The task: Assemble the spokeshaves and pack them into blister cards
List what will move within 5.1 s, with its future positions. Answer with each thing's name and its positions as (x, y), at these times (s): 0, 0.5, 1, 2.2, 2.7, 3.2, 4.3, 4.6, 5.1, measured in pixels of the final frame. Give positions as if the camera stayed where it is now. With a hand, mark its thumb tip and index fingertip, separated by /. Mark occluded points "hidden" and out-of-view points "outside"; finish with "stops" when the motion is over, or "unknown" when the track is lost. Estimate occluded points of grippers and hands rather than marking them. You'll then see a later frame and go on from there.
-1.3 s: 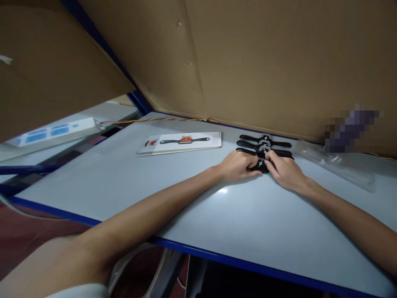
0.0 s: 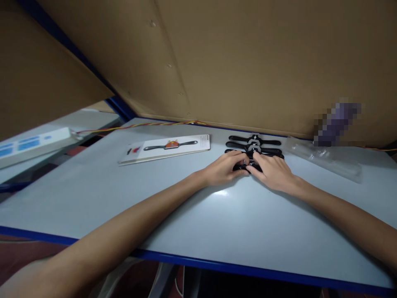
left hand: (248, 171)/(245, 168) (248, 172)/(252, 163) (248, 172)/(250, 170) (247, 172)/(248, 170) (246, 173)/(253, 169) (246, 173)/(251, 166) (245, 172)/(252, 170) stops
right hand: (249, 166)/(253, 164) (252, 167)/(255, 165) (255, 162)/(255, 166) (256, 168)/(255, 167) stops

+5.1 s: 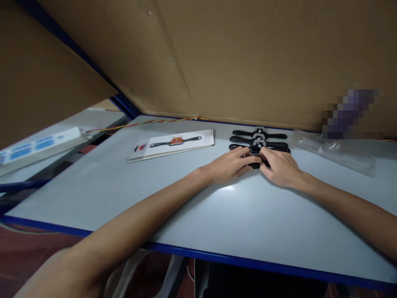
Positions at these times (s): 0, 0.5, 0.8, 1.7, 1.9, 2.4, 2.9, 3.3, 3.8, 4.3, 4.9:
black cap iron: hidden hidden hidden hidden hidden hidden hidden hidden hidden (253, 159) (210, 149)
left hand: (252, 167)/(260, 163) (251, 167)/(255, 161) (251, 167)/(251, 162) (251, 167)/(255, 160) (251, 168)/(252, 160) (252, 168)/(257, 165) (252, 166)/(258, 156) (252, 160)/(255, 158) (237, 148)/(236, 151) (254, 162)/(254, 154) (213, 150)/(204, 153)

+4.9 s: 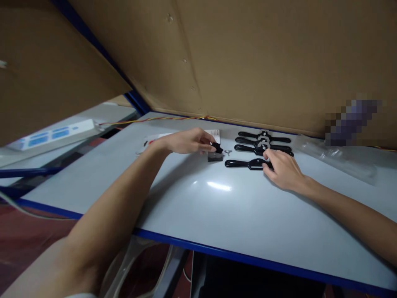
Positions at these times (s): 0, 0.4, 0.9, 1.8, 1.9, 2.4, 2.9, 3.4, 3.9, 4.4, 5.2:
black cap iron: (216, 148) (216, 146) (212, 149) (204, 153) stops
left hand: (218, 149)/(209, 152) (217, 145)/(212, 149) (225, 139)/(223, 140) (262, 152)/(260, 148) (262, 153)/(259, 149) (262, 149)/(256, 153) (258, 149)/(259, 148) (265, 154)/(259, 147) (263, 157)/(258, 150) (263, 155)/(259, 149) (258, 144)/(245, 148)
right hand: (265, 164)/(264, 163) (264, 163)/(260, 159) (266, 163)/(263, 167) (272, 157)/(267, 153) (274, 158)/(268, 156) (273, 158)/(267, 158) (270, 158)/(266, 158) (270, 158)/(267, 158) (269, 158)/(266, 154) stops

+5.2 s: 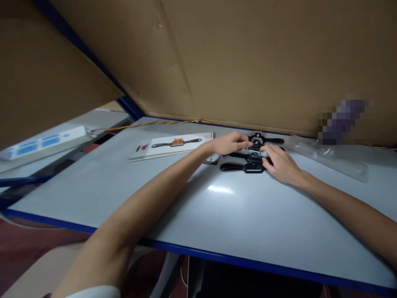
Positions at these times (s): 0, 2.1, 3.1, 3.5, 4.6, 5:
black cap iron: (247, 146) hidden (202, 147) stops
right hand: (263, 158)/(259, 155) (263, 158)/(258, 155) (267, 150)/(264, 150) stops

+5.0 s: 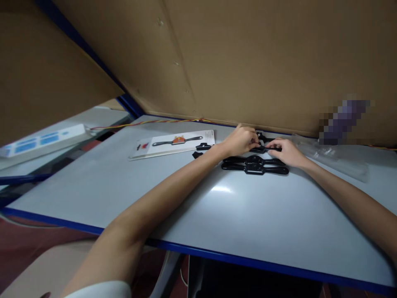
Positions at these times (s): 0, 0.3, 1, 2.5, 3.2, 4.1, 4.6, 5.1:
black cap iron: hidden hidden hidden hidden hidden hidden (257, 143) (219, 152)
left hand: (257, 146)/(257, 145) (259, 142)/(249, 149) (256, 151)/(258, 153) (251, 148)/(257, 151) (258, 144)/(255, 145) (238, 139)/(231, 141) (258, 146)/(260, 142) (230, 135)/(231, 137)
right hand: (269, 152)/(264, 149) (269, 152)/(264, 149) (268, 152)/(264, 150) (268, 152)/(264, 150) (268, 152)/(263, 150) (268, 152)/(264, 150) (268, 152)/(264, 150) (272, 144)/(269, 144)

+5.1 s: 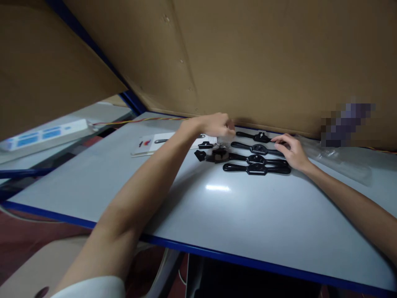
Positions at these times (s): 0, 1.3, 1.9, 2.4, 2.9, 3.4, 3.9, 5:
left hand: (232, 134)/(232, 137) (261, 136)/(255, 141) (262, 134)/(257, 138) (260, 140)/(259, 141) (257, 140)/(256, 140) (257, 139)/(257, 137) (262, 136)/(255, 133) (265, 122)/(261, 122)
right hand: (274, 145)/(270, 144) (267, 143)/(269, 140) stops

